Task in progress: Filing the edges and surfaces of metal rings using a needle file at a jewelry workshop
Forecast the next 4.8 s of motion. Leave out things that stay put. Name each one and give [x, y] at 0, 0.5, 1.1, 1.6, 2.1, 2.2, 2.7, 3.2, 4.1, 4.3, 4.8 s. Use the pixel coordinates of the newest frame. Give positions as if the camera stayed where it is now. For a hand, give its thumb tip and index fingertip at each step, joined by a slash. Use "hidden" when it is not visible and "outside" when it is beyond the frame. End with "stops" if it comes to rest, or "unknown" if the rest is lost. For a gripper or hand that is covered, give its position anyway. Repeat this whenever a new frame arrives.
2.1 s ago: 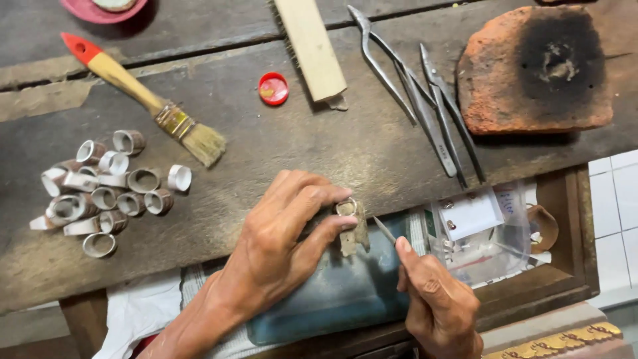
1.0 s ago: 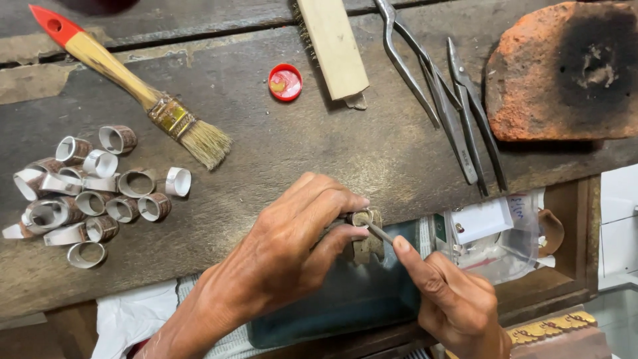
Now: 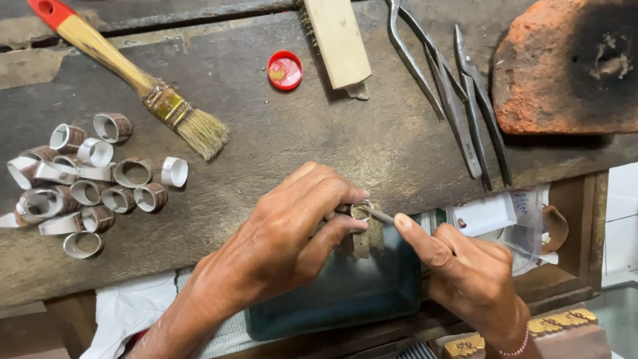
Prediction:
needle file: [383, 216] [389, 217] [385, 216] [387, 217] [379, 217] [381, 219] [382, 223] [378, 218] [382, 225] [381, 227] [399, 208]
right hand: [444, 241]/[405, 220] [450, 236]/[414, 219] [453, 224]/[409, 214] [451, 233]/[409, 219] [438, 242]/[402, 219] [441, 239]/[404, 221] [436, 251]/[404, 226] [434, 243]/[399, 222] [437, 247]/[403, 229] [434, 259]/[403, 235] [422, 245]/[418, 216]

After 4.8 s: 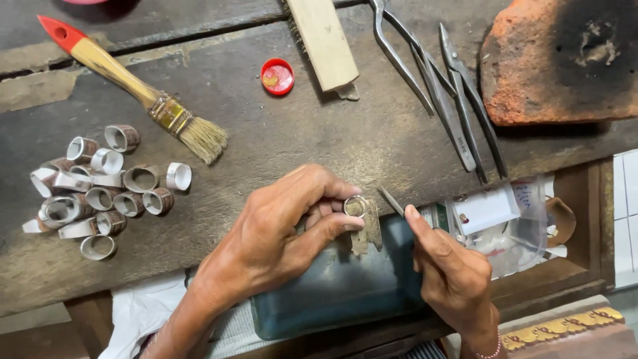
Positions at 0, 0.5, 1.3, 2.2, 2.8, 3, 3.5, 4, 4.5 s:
silver metal ring: [354, 206] [355, 209] [352, 209] [354, 210] [352, 209] [353, 210] [351, 210] [352, 210] [362, 276]
needle file: [395, 204] [388, 218] [371, 217] [373, 221] [374, 222] [377, 227] [372, 213] [434, 216] [377, 248]
left hand: [358, 225]/[350, 198] [362, 221]/[352, 202] [359, 219]/[349, 209] [360, 220]/[342, 212] [358, 221]/[344, 208] [360, 222]/[347, 208] [359, 224]/[339, 214] [357, 229]/[346, 205] [370, 310]/[350, 277]
right hand: [419, 240]/[413, 211] [415, 250]/[406, 227] [426, 248]/[393, 226] [418, 256]/[393, 232] [423, 250]/[390, 230] [424, 256]/[393, 236] [419, 243]/[388, 222] [445, 247]/[436, 218] [377, 281]/[367, 268]

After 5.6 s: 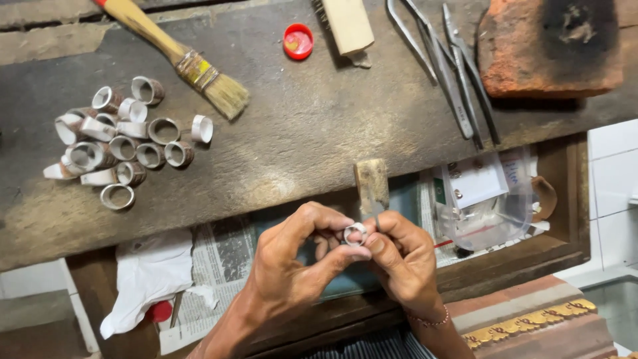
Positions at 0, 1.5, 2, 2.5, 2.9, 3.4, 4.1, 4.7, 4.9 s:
silver metal ring: [355, 234] [343, 239] [350, 243] [346, 240] [347, 241] [344, 239] [339, 235] [334, 234] [332, 234]
needle file: [376, 212] [362, 216] [379, 209] [367, 209] [366, 209] [364, 208] [360, 204] [357, 205] [355, 210]
left hand: [364, 252]/[349, 228] [348, 265]/[347, 219] [339, 255]/[338, 245] [343, 259]/[335, 231] [345, 259]/[337, 228] [343, 258]/[335, 227] [341, 253]/[331, 225] [337, 247]/[334, 227] [335, 245]/[337, 219]
right hand: [372, 239]/[362, 234] [360, 238]/[358, 245] [369, 234]/[362, 229] [363, 233]/[355, 227] [363, 231]/[355, 228] [361, 231]/[353, 226] [358, 231]/[349, 218] [356, 229]/[348, 218] [357, 235]/[351, 219]

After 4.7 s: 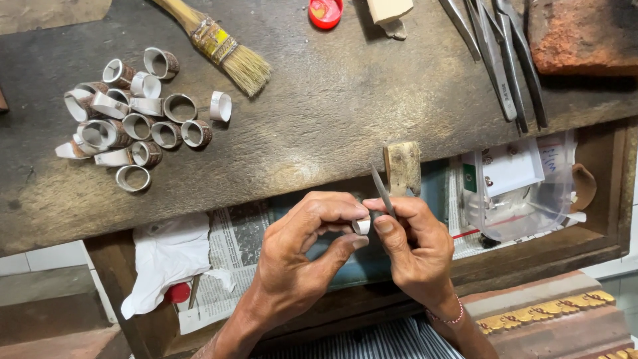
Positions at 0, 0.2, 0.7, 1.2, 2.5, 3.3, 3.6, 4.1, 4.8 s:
silver metal ring: [361, 224] [360, 225] [355, 223] [360, 222] [292, 173] stops
needle file: [383, 192] [380, 198] [376, 211] [378, 204] [322, 191] [321, 190] [320, 184] [323, 189] [317, 182]
left hand: [364, 238]/[362, 217] [363, 237]/[366, 209] [356, 230]/[358, 213] [359, 235]/[357, 225] [293, 176]/[288, 164] [289, 174]/[284, 162] [291, 177]/[284, 165] [290, 179]/[282, 163] [284, 184]/[281, 164]
right hand: [381, 219]/[372, 206] [382, 225]/[375, 207] [368, 240]/[374, 212] [374, 229]/[377, 209] [357, 224]/[337, 199] [365, 217]/[333, 198] [366, 209]/[332, 193] [371, 215]/[335, 198] [363, 207]/[329, 191]

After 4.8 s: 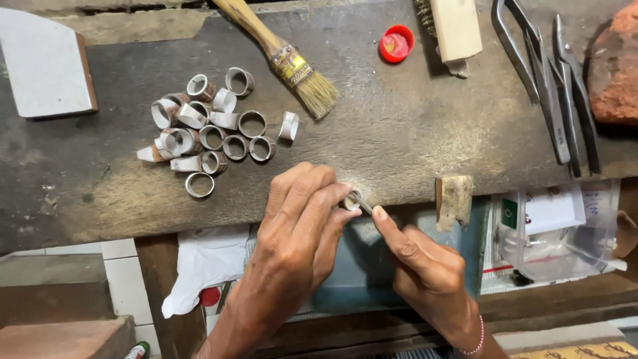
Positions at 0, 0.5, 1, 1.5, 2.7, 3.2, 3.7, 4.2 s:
needle file: [365, 205] [366, 211] [364, 209] [364, 207] [365, 209] [364, 208] [363, 211] [357, 225]
right hand: [408, 234]/[378, 216] [409, 244]/[381, 223] [399, 242]/[377, 220] [398, 239]/[378, 218] [404, 242]/[378, 219] [398, 241]/[378, 218] [400, 245]/[376, 220] [393, 257]/[372, 234]

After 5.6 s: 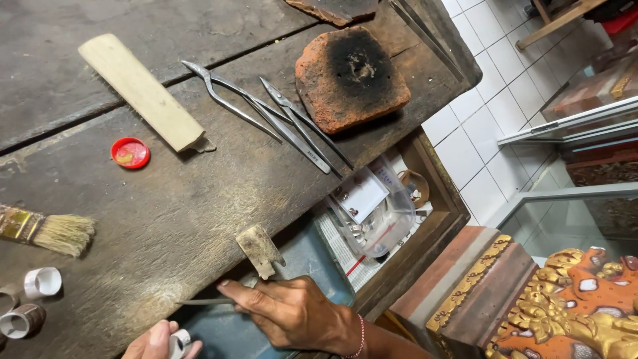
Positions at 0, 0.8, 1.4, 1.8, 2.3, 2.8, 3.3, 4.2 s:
silver metal ring: [179, 344] [174, 347] [190, 342] [187, 339] [196, 341] [194, 335] stops
needle file: [209, 301] [211, 303] [213, 302] [224, 298] [231, 295] [224, 291] stops
left hand: [164, 325]/[173, 328] [188, 349]/[192, 332] [213, 348]/[182, 328] [205, 350]/[183, 319] [214, 355]/[190, 324] [210, 348]/[186, 321] [210, 349]/[185, 318] [207, 349]/[188, 328]
right hand: [239, 307]/[224, 285] [242, 305]/[222, 287] [240, 312]/[223, 291] [241, 312]/[221, 298] [257, 308]/[248, 292] [254, 304]/[242, 287] [249, 304]/[236, 284] [246, 305]/[232, 288]

